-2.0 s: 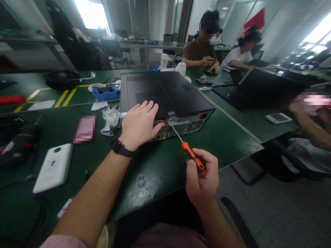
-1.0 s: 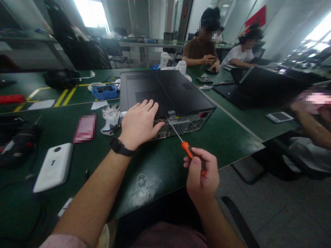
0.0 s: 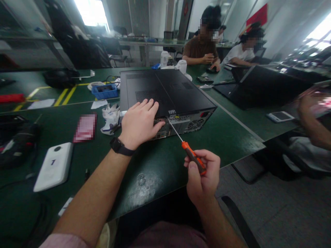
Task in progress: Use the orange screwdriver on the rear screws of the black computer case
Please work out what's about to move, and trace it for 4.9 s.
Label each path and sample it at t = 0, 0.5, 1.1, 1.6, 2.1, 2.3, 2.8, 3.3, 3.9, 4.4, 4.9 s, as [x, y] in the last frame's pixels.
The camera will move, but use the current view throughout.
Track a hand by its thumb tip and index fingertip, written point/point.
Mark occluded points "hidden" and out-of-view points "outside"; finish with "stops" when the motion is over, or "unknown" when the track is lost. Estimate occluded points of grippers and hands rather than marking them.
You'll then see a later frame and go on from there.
right hand: [190, 161]/[194, 153] [196, 155]/[197, 148] [196, 154]/[195, 147] [194, 156]/[194, 148] [194, 158]/[193, 151] [193, 162]/[195, 153] [190, 163]/[193, 154] stops

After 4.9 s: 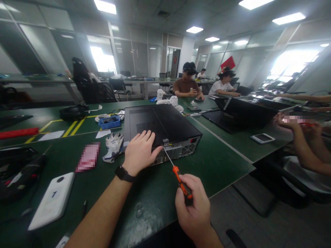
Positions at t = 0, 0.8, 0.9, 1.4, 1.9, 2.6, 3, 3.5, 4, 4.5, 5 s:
right hand: [182, 187]/[179, 178] [185, 183]/[181, 173] stops

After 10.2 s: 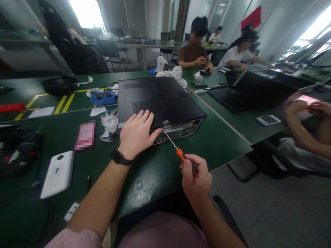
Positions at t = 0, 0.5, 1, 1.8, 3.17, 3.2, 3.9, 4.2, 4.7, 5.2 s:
right hand: [186, 160]/[186, 157] [185, 163]/[185, 157] [183, 164]/[183, 158] [186, 161]/[184, 156] [190, 149]/[186, 150] [190, 149]/[186, 150] [187, 153]/[184, 153] [179, 161]/[182, 157] [184, 158]/[183, 156] [186, 158]/[184, 158]

